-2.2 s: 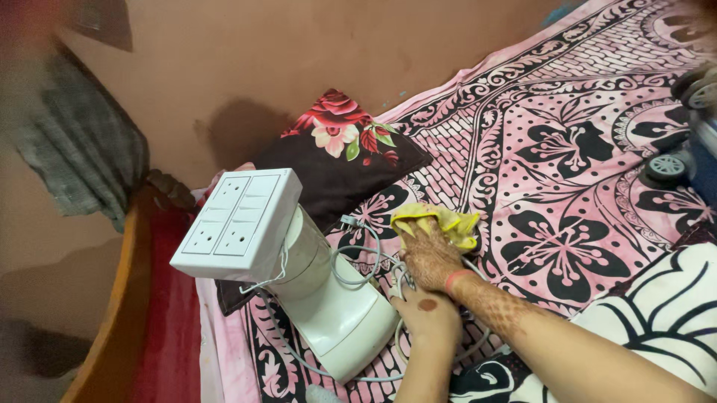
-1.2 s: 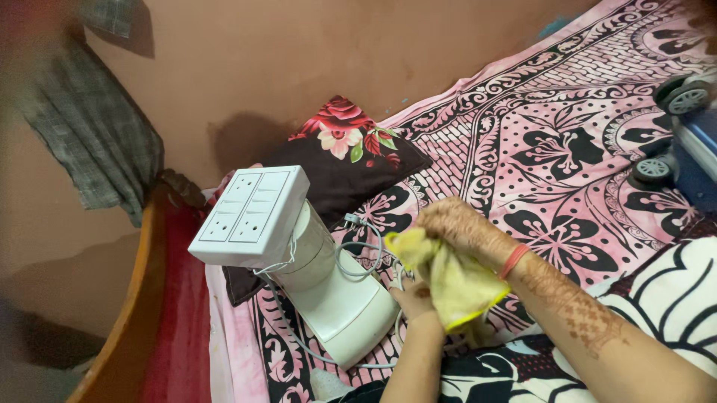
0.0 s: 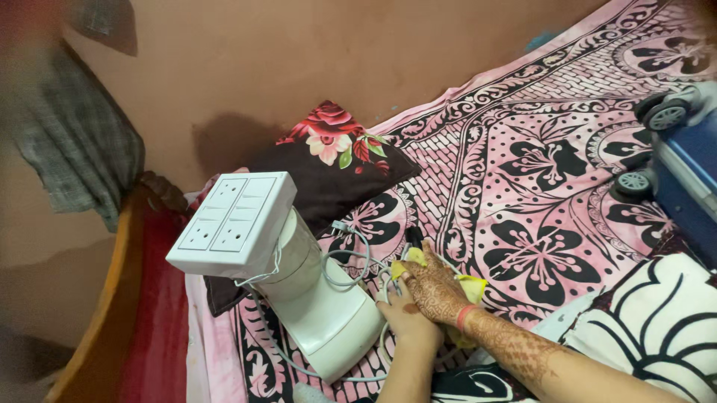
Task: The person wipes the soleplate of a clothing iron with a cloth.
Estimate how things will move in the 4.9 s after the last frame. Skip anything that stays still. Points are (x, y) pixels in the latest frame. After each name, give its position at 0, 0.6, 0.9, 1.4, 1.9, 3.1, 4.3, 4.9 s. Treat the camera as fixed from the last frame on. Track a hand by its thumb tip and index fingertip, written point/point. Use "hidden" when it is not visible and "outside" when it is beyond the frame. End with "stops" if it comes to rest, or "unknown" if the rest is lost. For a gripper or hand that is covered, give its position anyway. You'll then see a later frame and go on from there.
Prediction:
yellow cloth: (437, 278) (422, 247) (415, 234) (415, 245) (411, 236) (431, 258) (445, 270) (408, 239)
left hand: (439, 318)/(421, 276) (438, 310)/(407, 280) (428, 306)/(409, 275) (428, 308)/(411, 289) (439, 305)/(413, 285) (429, 318)/(412, 304) (429, 339)/(414, 315) (441, 343)/(421, 320)
right hand: (407, 277)/(400, 260) (402, 237)/(397, 231) (410, 248)/(404, 225) (408, 263)/(400, 235) (403, 254)/(404, 224) (410, 273)/(403, 239) (418, 285)/(403, 256) (396, 257)/(397, 226)

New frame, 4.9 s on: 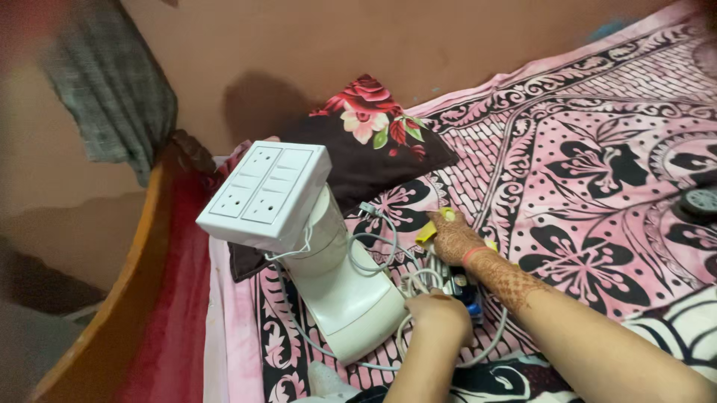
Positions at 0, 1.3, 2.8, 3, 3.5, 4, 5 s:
yellow cloth: (441, 228) (437, 219) (489, 266) (487, 257) (469, 233) (486, 257) (479, 247)
left hand: (468, 342)/(447, 314) (464, 338)/(448, 313) (451, 315)/(432, 264) (459, 305)/(432, 252) (462, 309)/(431, 244) (462, 316)/(439, 250) (461, 304)/(437, 242)
right hand: (427, 245)/(431, 213) (426, 239)/(431, 208) (448, 303)/(442, 255) (439, 271)/(435, 237) (434, 245)/(432, 215) (451, 284)/(444, 245) (439, 276)/(430, 252)

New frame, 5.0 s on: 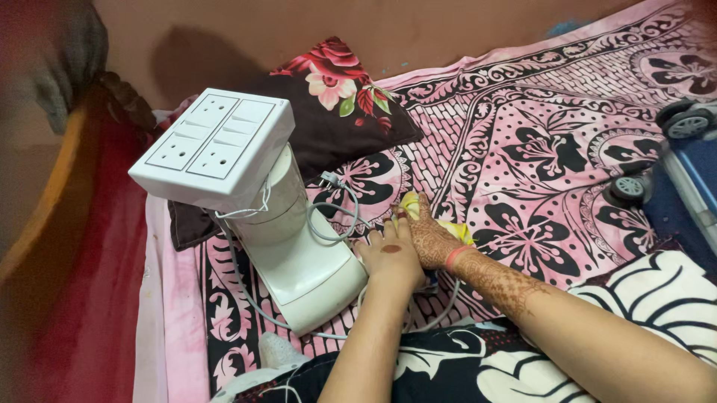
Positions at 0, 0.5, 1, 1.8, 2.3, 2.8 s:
yellow cloth: (437, 223) (405, 195) (440, 224) (441, 230) (433, 211) (445, 237)
left hand: (418, 277)/(398, 215) (417, 266)/(394, 210) (413, 272)/(399, 217) (417, 278)/(395, 222) (416, 272)/(388, 214) (426, 233)/(405, 225)
right hand: (397, 251)/(389, 227) (400, 212)/(395, 182) (397, 255)/(390, 229) (409, 263)/(400, 221) (390, 213)/(394, 181) (397, 274)/(389, 247)

